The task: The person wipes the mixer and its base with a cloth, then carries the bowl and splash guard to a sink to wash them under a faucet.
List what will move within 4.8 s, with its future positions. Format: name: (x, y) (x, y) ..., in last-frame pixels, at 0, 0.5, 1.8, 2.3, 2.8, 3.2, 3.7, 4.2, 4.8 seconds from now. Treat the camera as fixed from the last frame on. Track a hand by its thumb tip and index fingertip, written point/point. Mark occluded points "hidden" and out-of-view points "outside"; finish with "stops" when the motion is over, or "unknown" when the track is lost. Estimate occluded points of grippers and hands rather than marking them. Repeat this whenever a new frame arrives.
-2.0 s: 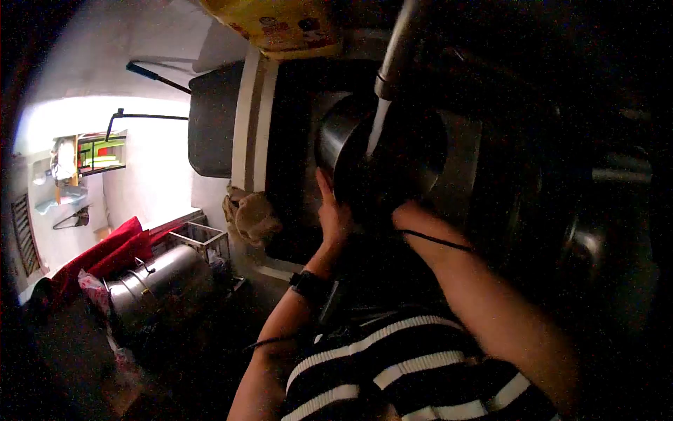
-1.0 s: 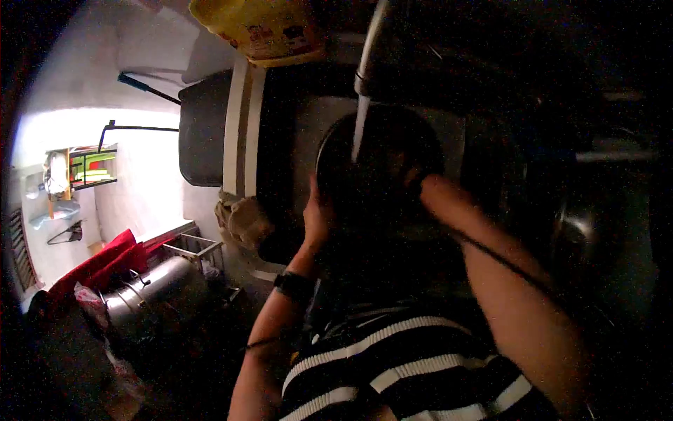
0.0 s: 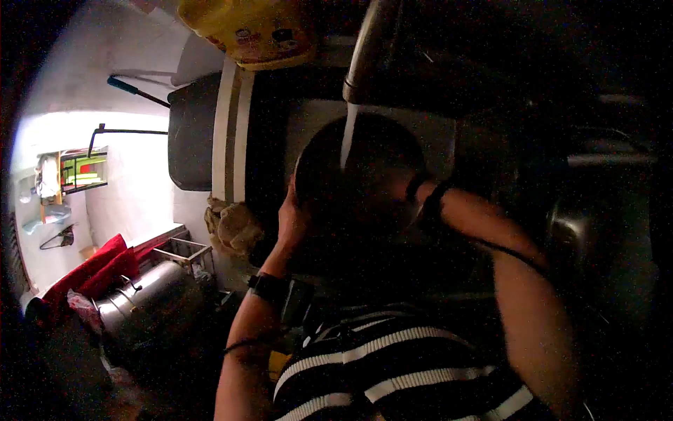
stainless steel mixer bowl: (360, 174) (350, 172) (353, 152) (370, 172) (372, 181) (355, 173) (335, 168) (355, 164) (342, 163)
left hand: (306, 194)/(293, 169) (296, 182)/(283, 158) (298, 163)/(290, 140) (321, 145)/(334, 158) (315, 183)/(326, 201) (282, 197)/(306, 197) (369, 172)/(363, 179) (319, 218)/(312, 199) (297, 201)/(274, 166)
right hand: (380, 186)/(378, 181) (414, 182)/(406, 174) (419, 166)/(408, 158) (413, 169)/(406, 158) (344, 183)/(325, 167) (473, 188)/(475, 168) (383, 109)/(375, 96) (399, 154)/(389, 135) (313, 209)/(298, 186)

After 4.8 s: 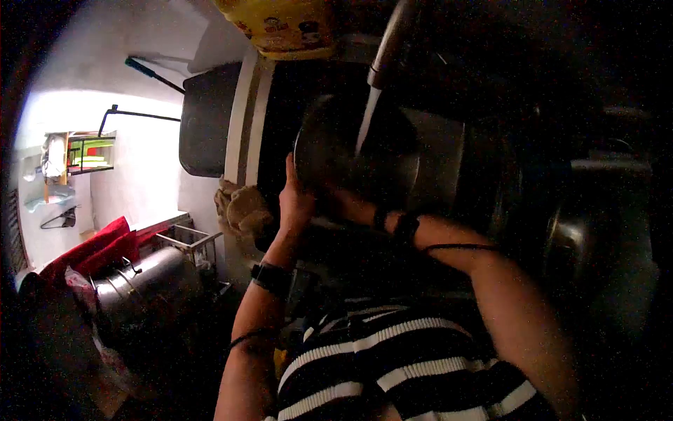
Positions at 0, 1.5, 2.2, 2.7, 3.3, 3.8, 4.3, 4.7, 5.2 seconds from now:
stainless steel mixer bowl: (355, 156) (366, 142) (366, 142) (366, 142) (366, 142) (366, 142) (366, 142) (371, 141) (369, 158)
beige cloth: (243, 208) (243, 208) (243, 208) (243, 208) (243, 208) (243, 203) (371, 158) (364, 180) (357, 200)
left hand: (309, 189)/(290, 153) (362, 126)/(357, 118) (340, 132)/(333, 118) (341, 123)/(338, 117) (345, 184)/(347, 166) (253, 217)/(243, 197) (360, 177)/(347, 141) (328, 179)/(308, 157) (323, 138)/(325, 107)
right hand: (324, 199)/(311, 175) (351, 120)/(353, 107) (356, 134)/(358, 113) (337, 129)/(338, 115) (374, 146)/(363, 125) (462, 82)/(465, 51) (394, 132)/(387, 114) (357, 141)/(353, 127) (380, 211)/(366, 198)

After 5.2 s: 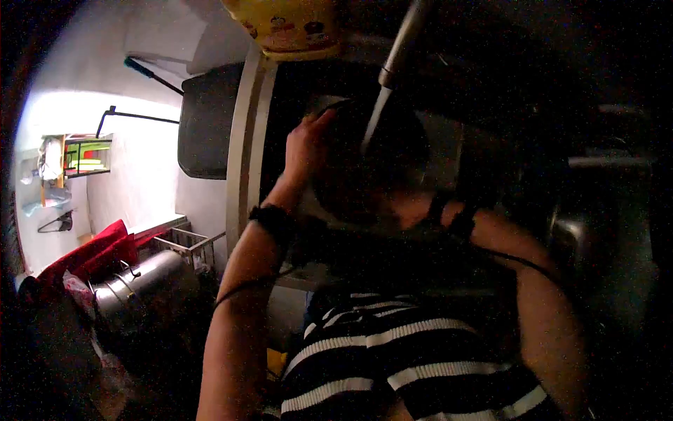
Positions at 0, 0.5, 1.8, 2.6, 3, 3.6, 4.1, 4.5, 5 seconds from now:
stainless steel mixer bowl: (371, 158) (374, 166) (393, 170) (406, 167) (359, 189) (349, 159) (346, 151) (368, 151) (368, 151)
beige cloth: (360, 200) (354, 214) hidden hidden (404, 127) (405, 155) (378, 138) (348, 126) (362, 143)
left hand: (325, 138)/(328, 107) (325, 182)/(305, 158) (328, 169)/(334, 142) (352, 146)/(350, 159) (285, 187)/(303, 195) (379, 154)/(377, 155) (386, 197)/(386, 184) (355, 148)/(361, 155) (351, 138)/(362, 144)
right hand: (381, 210)/(368, 198) (360, 219)/(346, 208) (352, 206)/(342, 190) (457, 219)/(456, 191) (453, 135)/(447, 117) (385, 163)/(382, 138) (381, 115)/(380, 77) (344, 122)/(348, 122) (365, 134)/(363, 117)

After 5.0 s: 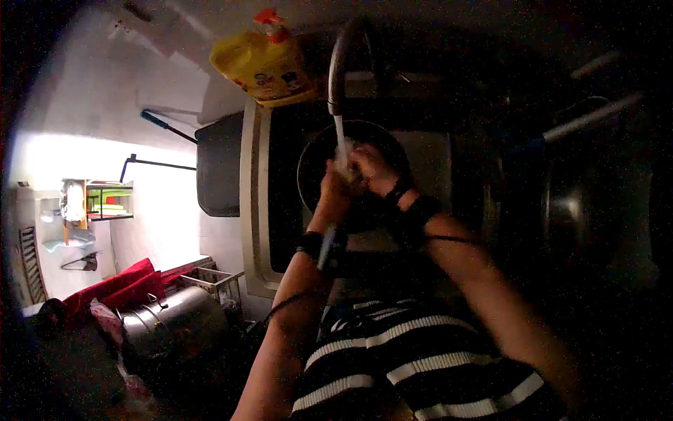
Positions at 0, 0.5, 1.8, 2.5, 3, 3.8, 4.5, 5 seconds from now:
stainless steel mixer bowl: (353, 175) (353, 175) (353, 175) (353, 175) (353, 175) (353, 175) (352, 174) (365, 188)
beige cloth: (348, 168) (349, 166) (359, 173) (352, 189) (329, 224) (364, 179) (444, 143) (491, 188)
left hand: (340, 165)/(350, 169) (326, 162)/(340, 166) (370, 193)/(365, 174) (341, 173)/(339, 165) (385, 190)/(389, 194) (359, 180)/(363, 170) (374, 223)/(373, 199) (311, 179)/(327, 185)
right hand: (348, 159)/(346, 145) (344, 151)/(339, 151) (375, 153)/(356, 160) (356, 170)/(348, 172) (347, 239)/(341, 245) (369, 180)/(359, 162) (477, 159)/(460, 147) (522, 203)/(510, 186)

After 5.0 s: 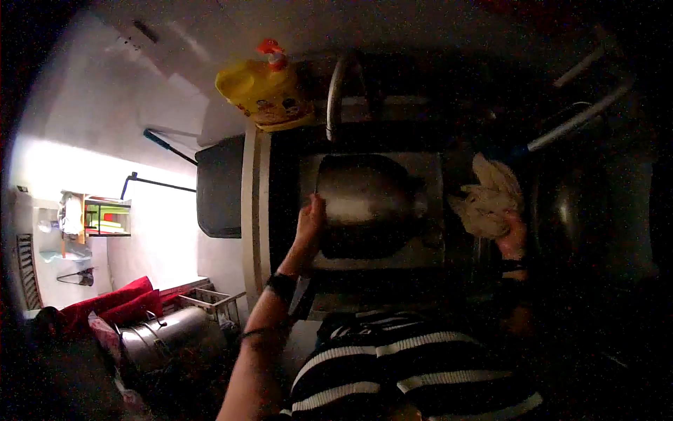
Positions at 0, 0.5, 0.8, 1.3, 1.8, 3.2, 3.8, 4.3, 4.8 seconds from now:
stainless steel mixer bowl: (366, 206) (395, 217) (404, 220) (396, 223) (403, 198) (353, 186) (373, 203) (379, 284) (312, 341)
beige cloth: (488, 198) (370, 228) (364, 175) (375, 187) (386, 200) hidden (439, 222) hidden hidden
left hand: (314, 197)/(329, 203) (364, 229)/(354, 212) (342, 243)/(344, 260) (290, 244)/(321, 236) (379, 232)/(370, 211) (342, 244)/(317, 227) (399, 266)/(402, 238) (282, 296)/(271, 268) (247, 370)/(220, 350)
right hand: (519, 209)/(506, 194) (363, 253)/(353, 242) (379, 165)/(363, 152) (461, 192)/(449, 164) (374, 249)/(374, 224) (418, 216)/(412, 203) (444, 193)/(441, 186) (390, 272)/(366, 257) (319, 343)/(302, 345)

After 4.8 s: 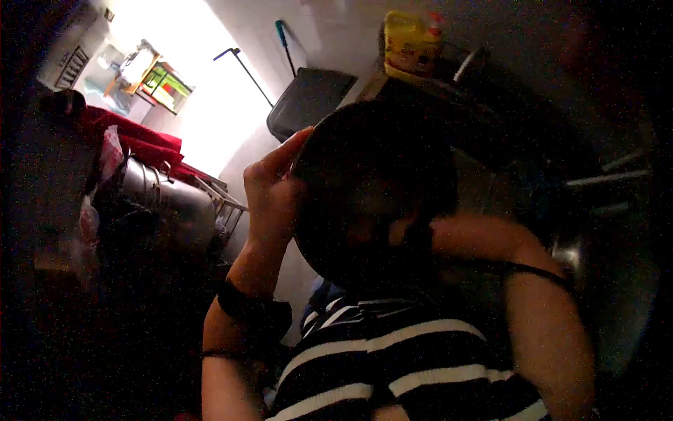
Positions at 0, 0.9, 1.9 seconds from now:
stainless steel mixer bowl: (374, 195) (180, 151) (165, 83)
beige cloth: hidden (195, 190) (162, 108)
left hand: (314, 167)/(311, 129) (160, 158)/(159, 139) (147, 92)/(147, 84)
right hand: (345, 238)/(329, 231) (177, 158)/(176, 158) (161, 110)/(159, 114)

